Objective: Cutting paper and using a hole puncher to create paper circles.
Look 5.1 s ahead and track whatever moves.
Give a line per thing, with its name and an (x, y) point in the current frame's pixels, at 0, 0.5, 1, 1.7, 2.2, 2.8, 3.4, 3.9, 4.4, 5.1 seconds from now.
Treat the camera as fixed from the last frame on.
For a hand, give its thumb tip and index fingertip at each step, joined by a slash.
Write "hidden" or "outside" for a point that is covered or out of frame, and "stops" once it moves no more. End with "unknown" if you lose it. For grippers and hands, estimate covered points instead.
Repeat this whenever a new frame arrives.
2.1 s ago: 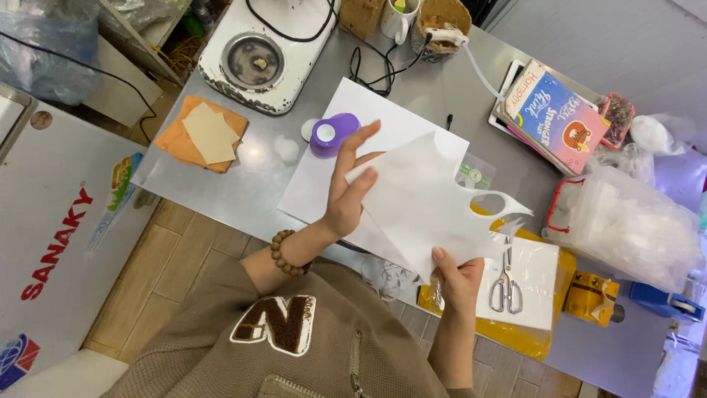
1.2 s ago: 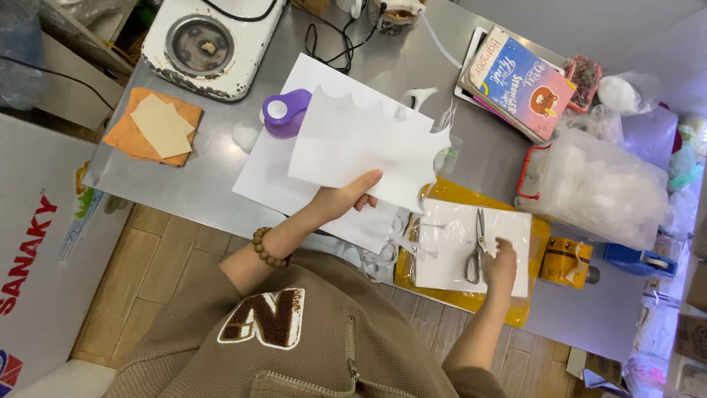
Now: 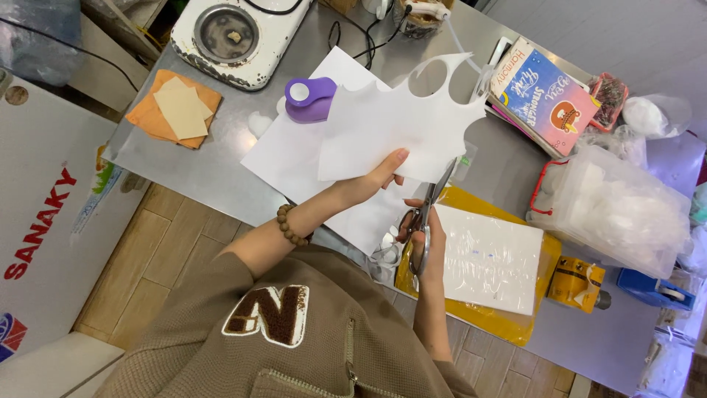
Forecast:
small translucent white paper sheet: (395, 130) (398, 134) (404, 154) (390, 161) (395, 193) (413, 163) (416, 107) (419, 106) (431, 130) (432, 155)
metal scissors: (425, 214) (432, 216) (437, 222) (432, 220) (466, 220) (465, 215) (409, 216) (412, 214) (418, 220) (435, 212)
left hand: (405, 152)/(412, 161) (410, 161)/(416, 171) (412, 182)/(417, 189) (399, 187)/(404, 190) (379, 216)/(384, 215) (401, 189)/(399, 177) (399, 144)/(396, 130) (402, 148)/(398, 136) (411, 170)/(413, 155) (415, 190)/(416, 174)
right hand: (419, 236)/(406, 203) (415, 229)/(410, 209) (425, 222)/(422, 199) (426, 226)/(415, 206) (426, 223)/(448, 211) (424, 209)/(447, 207) (397, 232)/(391, 212) (396, 221)/(396, 213) (404, 213)/(407, 207) (420, 205)/(420, 203)

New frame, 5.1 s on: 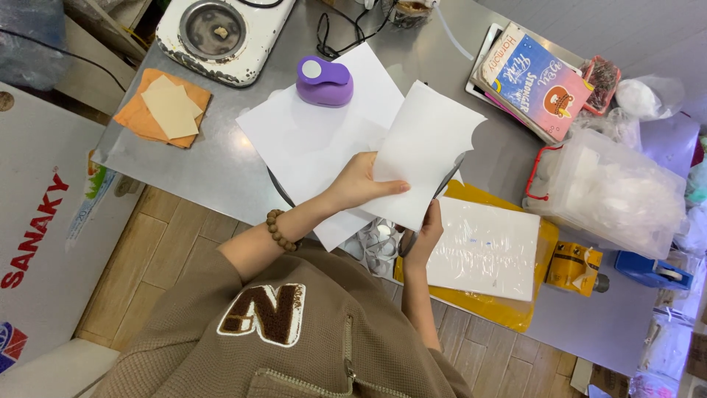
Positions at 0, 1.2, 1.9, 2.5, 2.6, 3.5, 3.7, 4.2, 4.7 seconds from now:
small translucent white paper sheet: (422, 153) (423, 167) (416, 186) (399, 176) (394, 171) (388, 204) (380, 200) (364, 205) (363, 207)
metal scissors: (425, 210) (437, 200) (441, 201) (446, 220) (450, 223) (457, 236) stops
left hand: (406, 188)/(407, 172) (403, 199)/(406, 170) (398, 214)/(402, 188) (391, 200)/(391, 182) (388, 194)/(388, 181) (375, 169)/(378, 187) (371, 167)/(374, 184) (362, 140)/(375, 148) (359, 107)/(362, 75)
right hand: (412, 203)/(412, 201) (412, 202)/(418, 189) (420, 200)/(423, 191) (427, 215)/(437, 216) (433, 231)/(451, 226) (405, 201)/(404, 186) (407, 201)/(405, 184) (382, 199)/(381, 183) (376, 199)/(379, 206)

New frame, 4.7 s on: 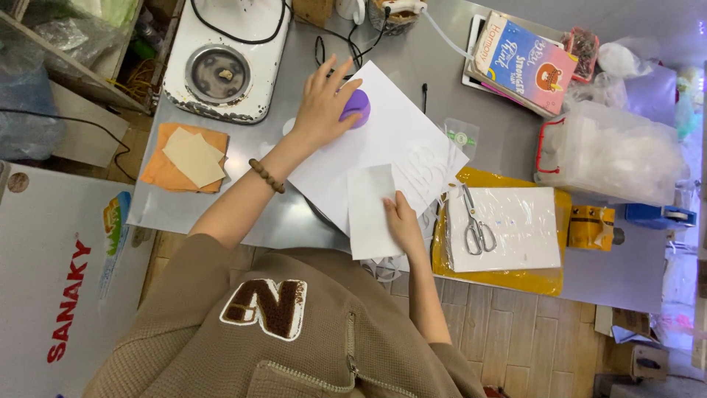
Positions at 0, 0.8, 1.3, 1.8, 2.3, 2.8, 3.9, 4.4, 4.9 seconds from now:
small translucent white paper sheet: (374, 211) (455, 275) (460, 239) (464, 230) (502, 266) (490, 271) (428, 193) (396, 199) (381, 201)
purple circle hole punch: (348, 107) (348, 107) (348, 107) (348, 107) (348, 107) (348, 107) (406, 139) (388, 145) (390, 131)
bunch of white paper scraps: (389, 265) (396, 254) (411, 245) (408, 253) (580, 122) (506, 132) (502, 136) stops
left hand: (358, 116)/(357, 86) (417, 258)/(419, 255) (389, 274)/(426, 230) (396, 254)/(397, 249) (561, 123)/(581, 97) (524, 136)/(498, 94) (370, 168)/(374, 142) (375, 181)/(370, 149) (384, 176)/(362, 156)
right hand: (386, 202)/(389, 208) (454, 282)/(450, 281) (460, 244)/(456, 250) (466, 236)/(462, 244) (497, 250)/(495, 245) (493, 258)/(490, 250) (444, 184)/(439, 177) (406, 185)/(405, 187) (392, 183)/(396, 169)

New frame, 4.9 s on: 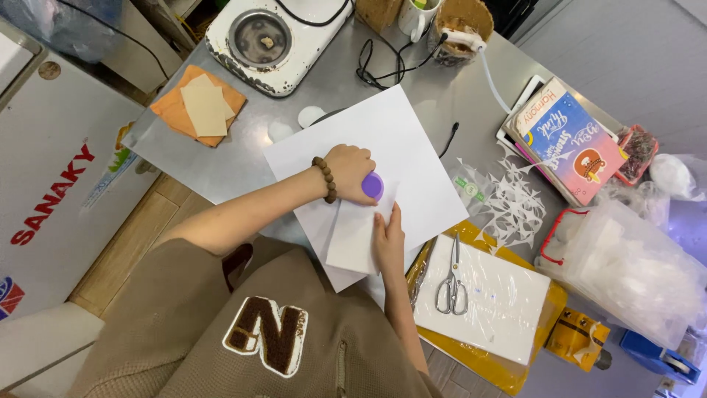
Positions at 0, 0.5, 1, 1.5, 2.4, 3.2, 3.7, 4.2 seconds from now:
small translucent white paper sheet: (362, 227) (358, 231) (369, 219) (384, 205) (374, 196) (370, 198) (380, 189) (383, 156)
left hand: (372, 204)/(359, 176) (366, 205)/(356, 177) (377, 201)/(386, 146) (375, 208)/(390, 157) (379, 202)/(377, 165) (372, 206)/(365, 180) (384, 196)/(375, 169) (387, 200)/(394, 146)
right hand: (379, 214)/(390, 200) (375, 218)/(384, 203) (384, 205)/(392, 192) (401, 195)/(408, 181) (388, 214)/(398, 193) (385, 215)/(394, 195) (403, 220)/(404, 193) (404, 191)/(409, 170)

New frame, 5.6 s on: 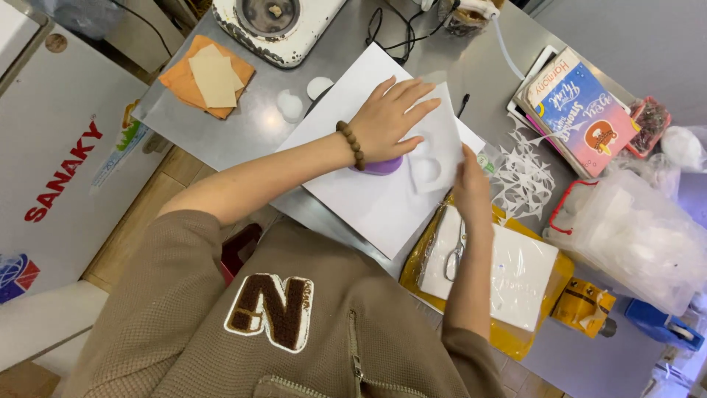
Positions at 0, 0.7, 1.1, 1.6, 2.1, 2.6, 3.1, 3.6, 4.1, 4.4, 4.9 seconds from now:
small translucent white paper sheet: (431, 135) (443, 126) (428, 143) (434, 180) (430, 187) (429, 182) (430, 185) (431, 179) (441, 174) (433, 175) (422, 174)
left hand: (420, 140)/(436, 102) (417, 132)/(424, 134) (401, 141)/(408, 151) (401, 122)/(397, 123) (410, 148)/(404, 133) (404, 148)/(408, 130) (414, 155)/(398, 140) (418, 135)/(410, 135) (421, 144)/(422, 139) (407, 139)/(412, 128) (388, 135)/(393, 133)
right hand: (461, 165)/(463, 145) (435, 202)/(450, 171) (419, 195)/(428, 189) (421, 214)/(429, 209) (417, 220)/(424, 214) (416, 218)/(424, 210) (418, 219)/(427, 211) (419, 213)/(428, 207) (429, 213)/(435, 203) (423, 207)/(435, 197) (418, 212)/(426, 200)

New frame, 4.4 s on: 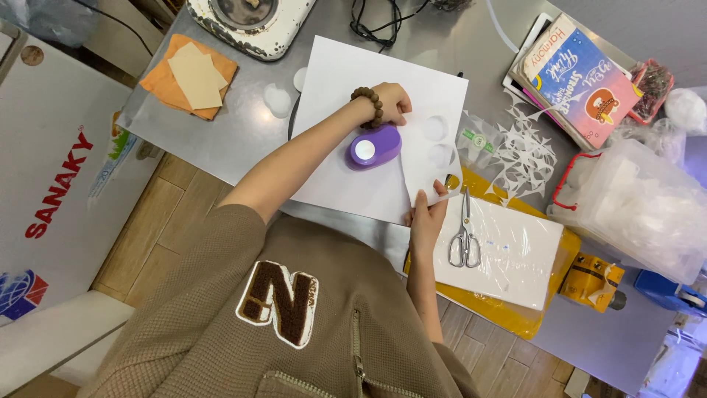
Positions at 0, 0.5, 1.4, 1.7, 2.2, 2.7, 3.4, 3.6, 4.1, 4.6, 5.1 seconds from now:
small translucent white paper sheet: (430, 158) (418, 159) (389, 174) (385, 179) (380, 177) (379, 145) (379, 145) (378, 145) (382, 141) (386, 135) (376, 122)
purple circle hole punch: (374, 147) (374, 147) (375, 140) (368, 148) (360, 150) (366, 142) (369, 143) (368, 143) (373, 140) stops
left hand: (401, 124)/(406, 111) (380, 121)/(385, 118) (402, 151)/(363, 142) (392, 151)/(358, 139) (375, 140)/(349, 142) (385, 129)/(364, 115) (388, 133)/(369, 122) (381, 129)/(365, 129) (371, 117)/(366, 127) (381, 117)/(375, 109) (384, 122)/(374, 117)
right hand: (422, 193)/(433, 181) (416, 197)/(424, 185) (385, 210)/(391, 199) (382, 216)/(389, 204) (377, 215)/(380, 203) (376, 181)/(393, 163) (376, 182)/(393, 165) (376, 184)/(393, 167) (378, 181)/(395, 163) (389, 178)/(397, 164) (386, 165)/(399, 158)

